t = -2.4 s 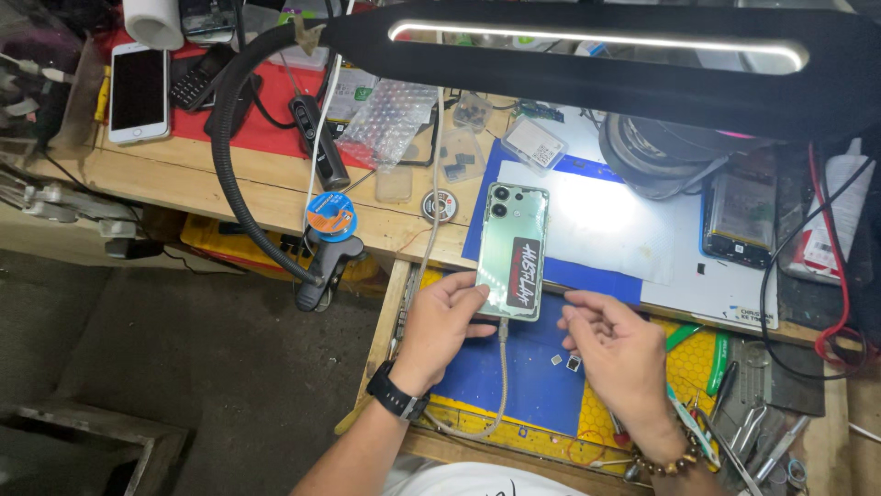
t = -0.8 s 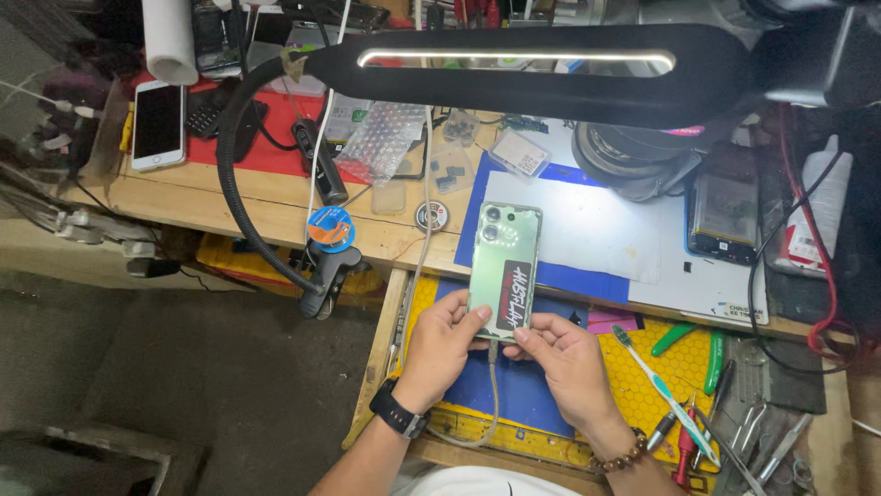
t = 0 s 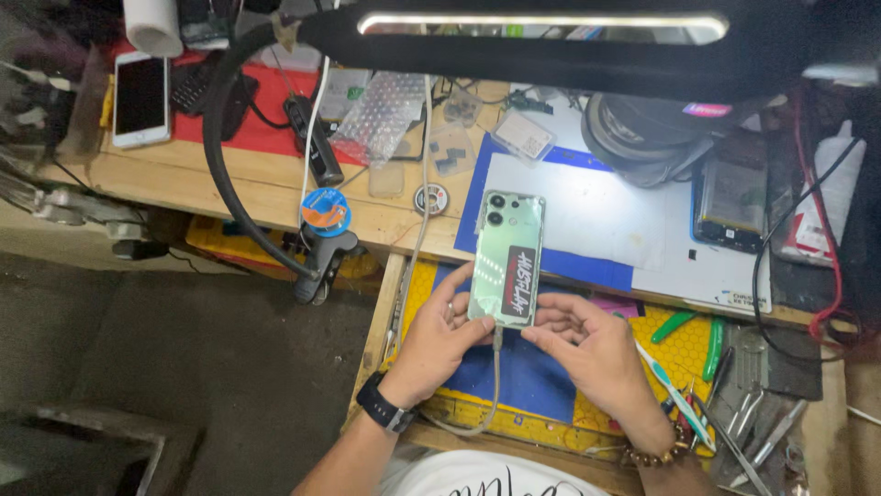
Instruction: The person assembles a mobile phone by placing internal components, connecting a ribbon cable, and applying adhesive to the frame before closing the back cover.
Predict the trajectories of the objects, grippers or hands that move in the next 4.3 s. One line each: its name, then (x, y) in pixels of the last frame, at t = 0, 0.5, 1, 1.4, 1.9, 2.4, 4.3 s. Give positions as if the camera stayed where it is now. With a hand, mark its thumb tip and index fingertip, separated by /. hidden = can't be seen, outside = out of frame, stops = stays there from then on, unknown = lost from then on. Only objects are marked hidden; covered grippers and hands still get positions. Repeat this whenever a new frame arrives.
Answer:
green phone back cover: (507, 259) (504, 260) (503, 262) (504, 262) (514, 260) (623, 323) (528, 371)
left hand: (488, 323)/(481, 268) (483, 323)/(481, 267) (488, 324)/(471, 262) (491, 331)/(473, 263) (495, 334)/(474, 261) (476, 300)/(476, 262) (468, 295)/(464, 262)
right hand: (533, 337)/(535, 306) (532, 338)/(537, 292) (531, 309)/(542, 263) (522, 219)/(521, 195) (539, 207)/(538, 194) (680, 299)/(689, 281) unknown

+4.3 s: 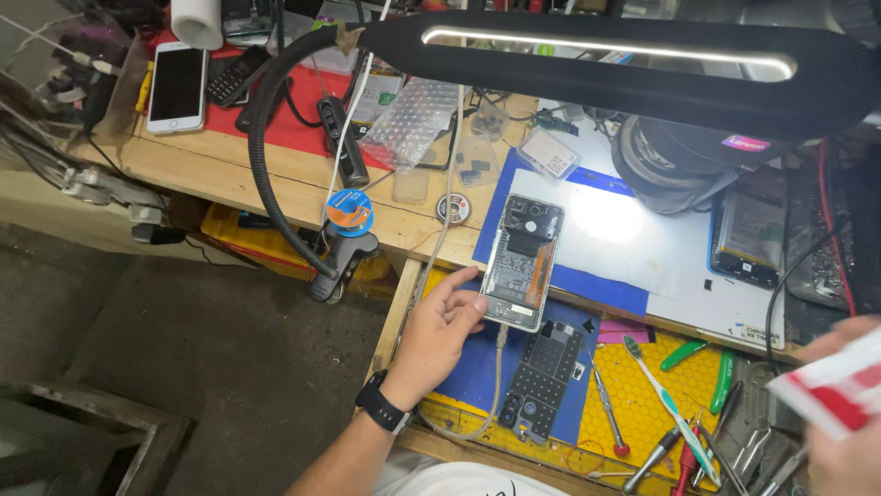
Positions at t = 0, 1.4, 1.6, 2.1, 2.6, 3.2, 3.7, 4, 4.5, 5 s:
smartphone body: (522, 262) (522, 263) (518, 264) (537, 285) (575, 309) stops
white and red glue tube: hidden (658, 350) (653, 355) (659, 356) (677, 349) stops
left hand: (482, 305)/(480, 272) (484, 291)/(499, 286) (486, 287)/(502, 285) (491, 307)/(512, 289) (521, 323)/(541, 314) (526, 321)/(542, 316) (525, 321)/(537, 317) (526, 325)/(539, 319) stops

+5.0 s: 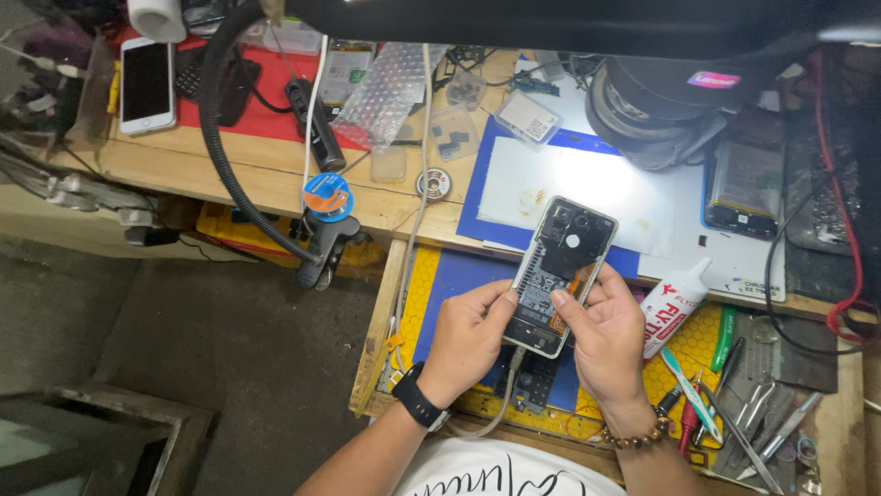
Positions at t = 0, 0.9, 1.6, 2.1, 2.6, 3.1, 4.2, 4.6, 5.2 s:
smartphone body: (559, 276) (565, 273) (566, 276) (544, 291) (551, 283) (557, 274) (492, 295) (508, 290) (509, 297)
left hand: (511, 292)/(522, 288) (521, 289)/(525, 283) (507, 301)/(510, 297) (493, 259)/(492, 252) (360, 297)/(355, 288) (330, 351)/(324, 334) (388, 351)/(395, 334) (465, 317)/(475, 293) (462, 313)/(469, 294)
right hand: (556, 294)/(569, 255) (559, 289)/(580, 254) (558, 291)/(583, 255) (545, 303)/(564, 258) (548, 296)/(566, 253) (557, 292)/(571, 251) (491, 315)/(496, 281) (503, 315)/(513, 277) (493, 321)/(503, 285)

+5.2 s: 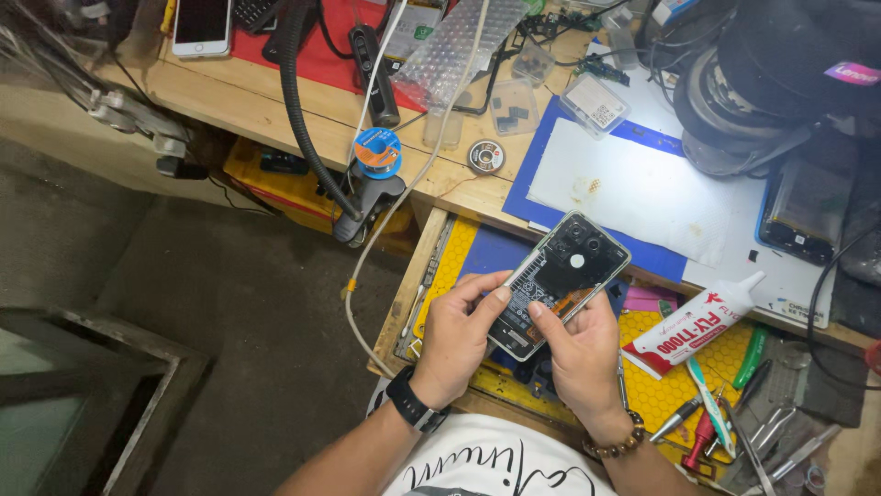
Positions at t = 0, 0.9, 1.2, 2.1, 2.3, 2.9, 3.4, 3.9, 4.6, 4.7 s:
smartphone body: (556, 285) (550, 289) (549, 289) (544, 291) (541, 292) (534, 295) (518, 302) stops
left hand: (506, 293)/(514, 276) (502, 294)/(505, 281) (503, 294)/(506, 280) (496, 297)/(498, 282) (495, 294)/(493, 288) (485, 295)/(489, 284) (466, 251)/(464, 248) (363, 280)/(364, 273) (347, 302)/(341, 300) (357, 298)/(353, 288)
right hand: (535, 306)/(550, 272) (528, 310)/(545, 274) (527, 308)/(544, 275) (523, 311)/(538, 277) (520, 313)/(535, 281) (516, 314)/(529, 278) (507, 322)/(517, 287) stops

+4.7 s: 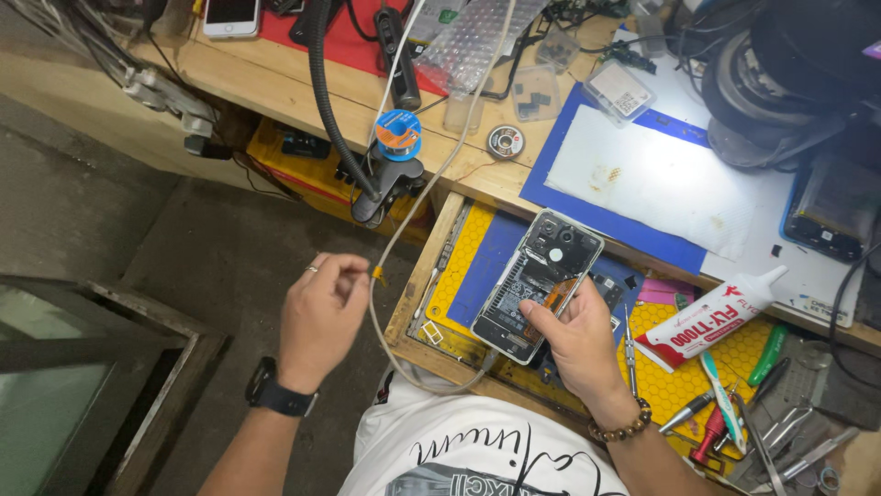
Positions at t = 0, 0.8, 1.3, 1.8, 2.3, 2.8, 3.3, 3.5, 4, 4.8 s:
left hand: (372, 278)/(368, 268) (497, 287)/(504, 272) (497, 286)/(504, 270) (500, 283)/(502, 271) (500, 280)/(503, 269) (501, 279)/(502, 269) (500, 279)/(502, 268) (502, 279)/(506, 267) (505, 278)/(510, 266) (508, 282)/(516, 267)

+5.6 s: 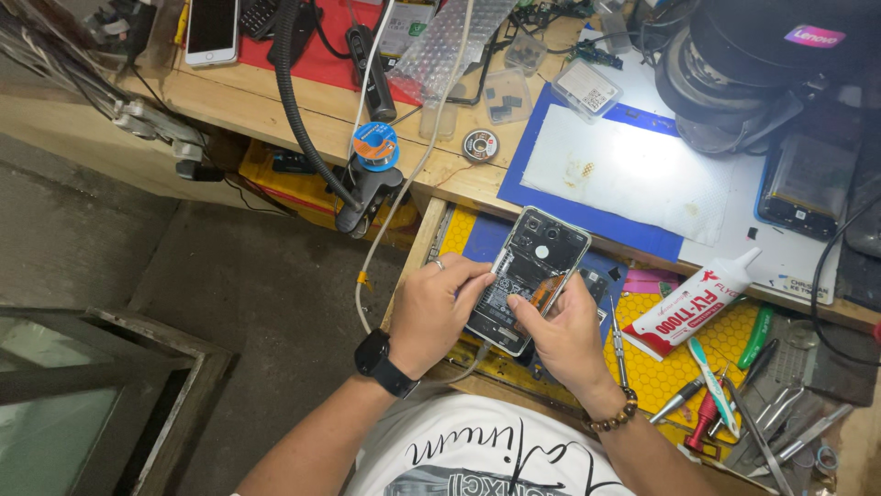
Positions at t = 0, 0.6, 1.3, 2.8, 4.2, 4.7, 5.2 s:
left hand: (487, 277)/(487, 268) (482, 273)/(481, 271) (478, 284)/(486, 266) (488, 285)/(488, 262) (496, 282)/(499, 263) (489, 277)/(482, 281) (510, 278)/(505, 262)
right hand: (513, 298)/(525, 270) (510, 299)/(519, 266) (511, 298)/(521, 268) (512, 298)/(523, 267) (515, 297)/(526, 266) (516, 295)/(529, 270) (529, 294)/(544, 260)

